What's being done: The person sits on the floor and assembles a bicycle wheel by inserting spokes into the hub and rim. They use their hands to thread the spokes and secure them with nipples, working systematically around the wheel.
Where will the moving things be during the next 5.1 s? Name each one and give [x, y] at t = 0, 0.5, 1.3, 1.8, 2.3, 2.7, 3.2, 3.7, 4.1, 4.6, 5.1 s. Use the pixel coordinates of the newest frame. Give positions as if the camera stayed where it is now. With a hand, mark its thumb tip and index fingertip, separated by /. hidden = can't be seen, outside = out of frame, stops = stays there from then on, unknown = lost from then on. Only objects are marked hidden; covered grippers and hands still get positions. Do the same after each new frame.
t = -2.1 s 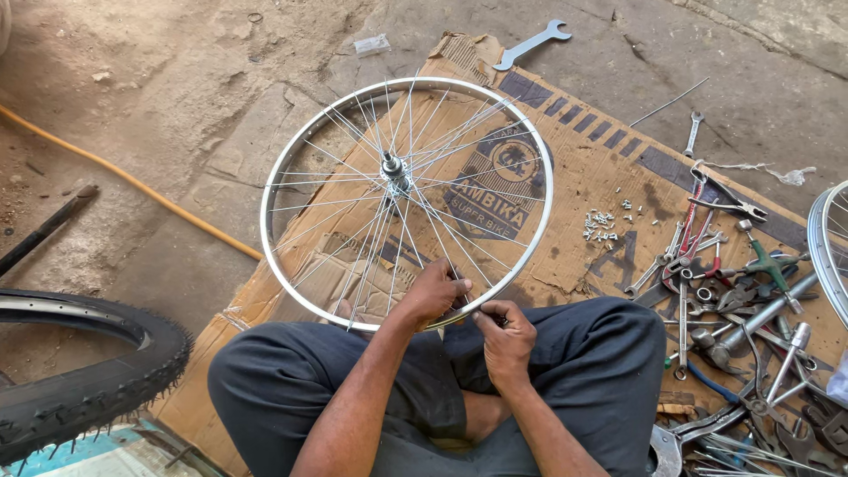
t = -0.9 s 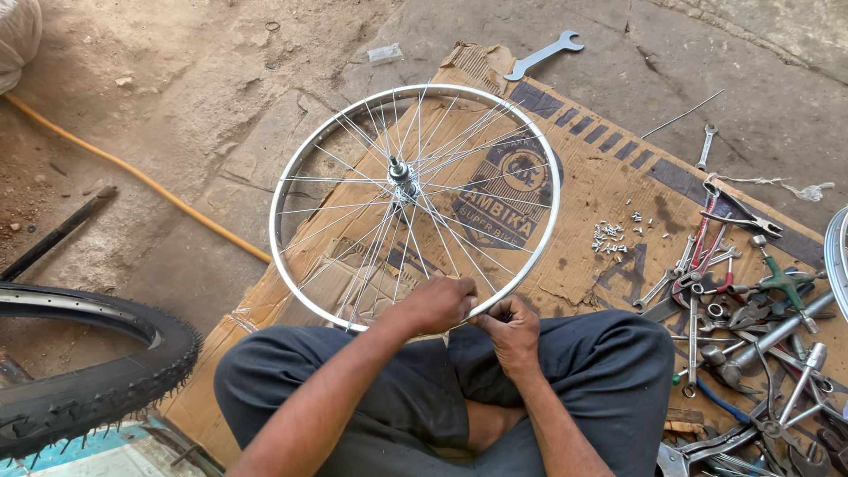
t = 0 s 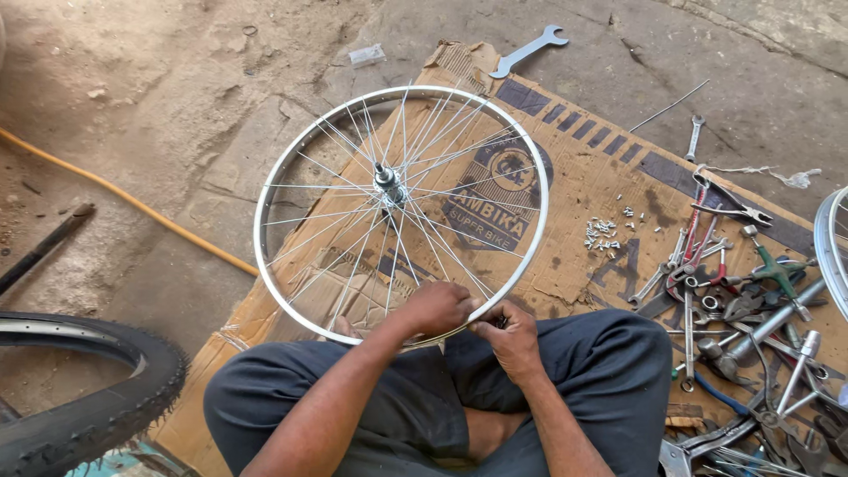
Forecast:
left hand: [472, 307]/[463, 307] [473, 307]/[462, 312] [462, 320]/[448, 324] [459, 307]/[450, 305] [482, 296]/[475, 296] [477, 297]/[473, 306] [479, 298]/[476, 307] [478, 299]/[474, 305] stops
right hand: [474, 325]/[480, 321] [475, 327]/[478, 323] [554, 289]/[553, 279] [520, 296]/[517, 298] [495, 318]/[494, 309] [484, 319]/[487, 312] [482, 316]/[491, 310] [482, 320]/[485, 312] stops

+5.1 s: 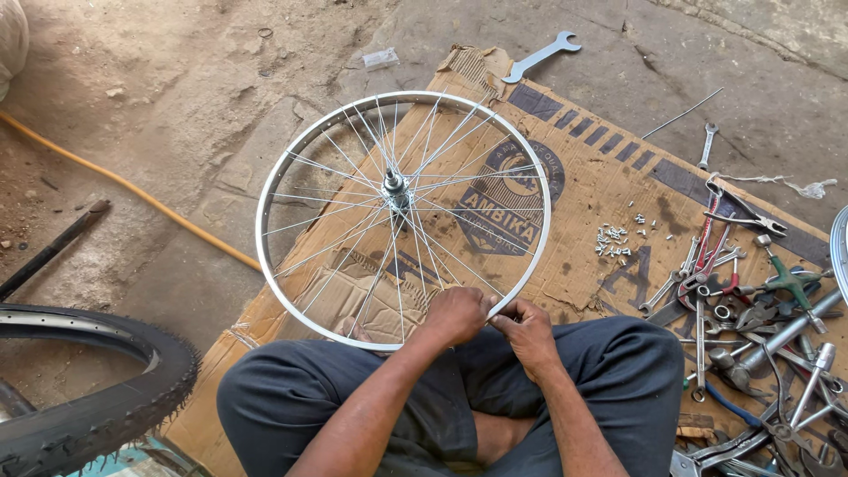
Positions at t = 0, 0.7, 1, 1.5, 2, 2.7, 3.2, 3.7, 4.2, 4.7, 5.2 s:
handful of small silver spoke nipples: hidden [532, 289] [524, 298] [522, 300] [512, 307] hidden hidden hidden hidden hidden hidden
left hand: [491, 299]/[477, 306] [442, 338]/[438, 343] [447, 336]/[440, 341] [456, 335]/[441, 339] [439, 340]/[428, 340] [440, 245]/[429, 242] [439, 236]/[434, 234] [435, 240]/[431, 241] [432, 240]/[429, 242] [440, 235]/[440, 235] [464, 314]/[451, 305]
right hand: [492, 317]/[493, 316] [532, 288]/[526, 275] [525, 281]/[520, 274] [524, 278]/[521, 277] [510, 287]/[506, 286] [479, 243]/[478, 262] [432, 204]/[438, 205] [429, 181]/[431, 187] [438, 183]/[436, 190] [481, 329]/[476, 333] [512, 311]/[508, 302]

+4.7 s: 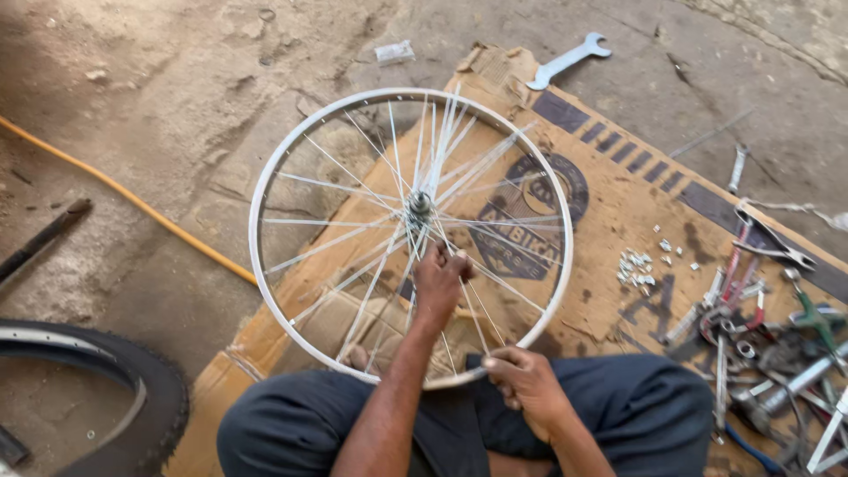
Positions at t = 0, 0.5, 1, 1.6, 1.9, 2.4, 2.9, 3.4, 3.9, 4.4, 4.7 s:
left hand: [461, 252]/[461, 251] [483, 336]/[468, 324] [495, 334]/[486, 333] [495, 331]/[488, 324] [494, 329]/[486, 323] [495, 331]/[486, 327] [497, 330]/[488, 326] [493, 342]/[475, 325] [498, 338]/[483, 338] stops
right hand: [501, 355]/[496, 359] [537, 339]/[531, 327] [514, 355]/[508, 353] [507, 363]/[507, 355] [501, 365]/[504, 359] [499, 358]/[503, 355] [494, 357]/[508, 357] [491, 354]/[501, 351] [495, 359]/[501, 353] stops

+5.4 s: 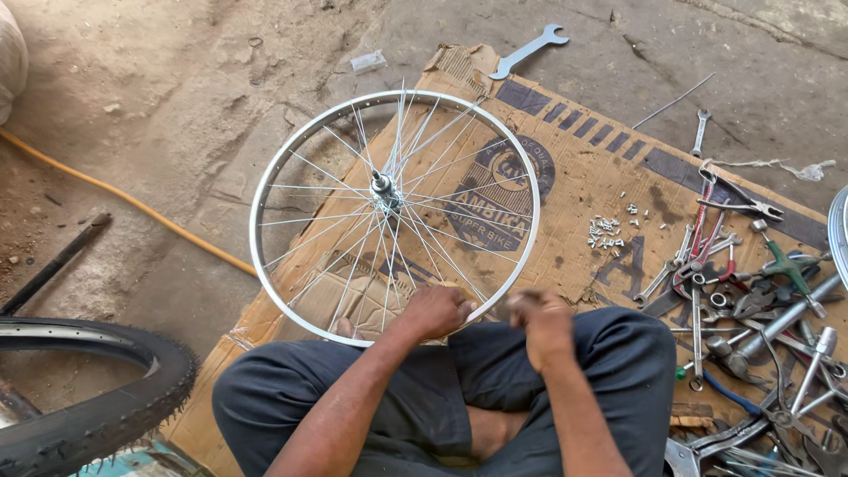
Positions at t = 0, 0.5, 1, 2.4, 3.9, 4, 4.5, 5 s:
left hand: [472, 305]/[460, 309] [443, 306]/[448, 290] [468, 285]/[466, 286] [476, 292]/[474, 300] [482, 301]/[474, 302] stops
right hand: [514, 298]/[512, 294] [514, 292]/[512, 291] [497, 299]/[499, 299] [481, 308]/[490, 304] [483, 319]/[487, 315] [483, 318]/[486, 313] [490, 319]/[494, 316] [519, 270]/[516, 264]

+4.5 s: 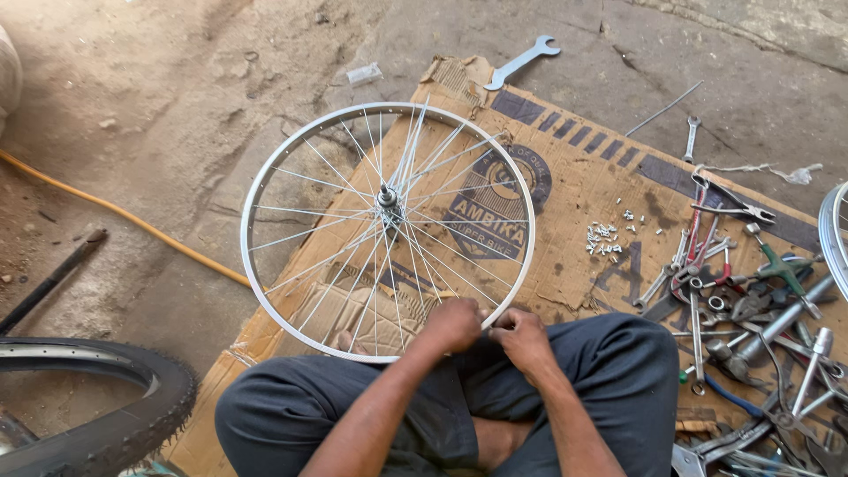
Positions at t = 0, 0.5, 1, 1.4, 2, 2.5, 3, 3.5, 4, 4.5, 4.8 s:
handful of small silver spoke nipples: hidden hidden hidden [466, 338] hidden hidden hidden [510, 318] [527, 315] hidden hidden
left hand: [485, 313]/[475, 315] [483, 318]/[476, 319] [417, 358]/[415, 360] [426, 355]/[415, 356] [415, 242]/[404, 234] [411, 243]/[415, 245] [407, 242]/[412, 244] [414, 257]/[411, 240] [464, 325]/[442, 309] [462, 314]/[454, 309] [463, 309]/[457, 307]
right hand: [491, 332]/[495, 328] [520, 282]/[517, 276] [448, 330]/[443, 328] [458, 317]/[452, 315] [467, 258]/[461, 263] [399, 201]/[407, 213] [505, 241]/[503, 247] [514, 308]/[509, 298] [536, 298]/[527, 291] [485, 337]/[483, 328] [479, 340]/[475, 331]

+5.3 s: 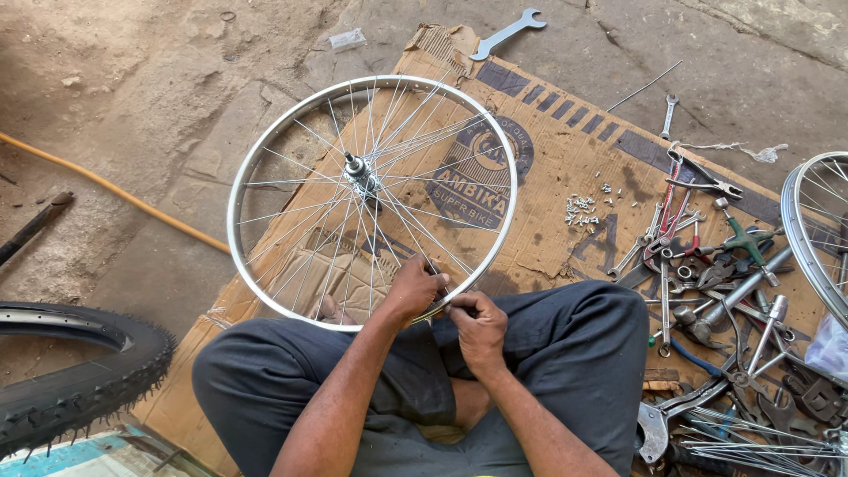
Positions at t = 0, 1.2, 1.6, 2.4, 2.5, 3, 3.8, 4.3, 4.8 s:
left hand: [447, 275]/[440, 275] [448, 276]/[441, 276] [450, 286]/[437, 272] [459, 286]/[447, 290] [457, 292]/[451, 291] [458, 286]/[446, 289] [448, 284]/[449, 288] [455, 301]/[448, 300] [440, 300]/[430, 302]
right hand: [451, 305]/[453, 301] [454, 301]/[462, 298] [457, 303]/[463, 298] [459, 306]/[461, 301] [461, 307]/[462, 304] [460, 305]/[461, 304] [516, 260]/[517, 261] [503, 267]/[502, 265] [461, 269]/[465, 264]

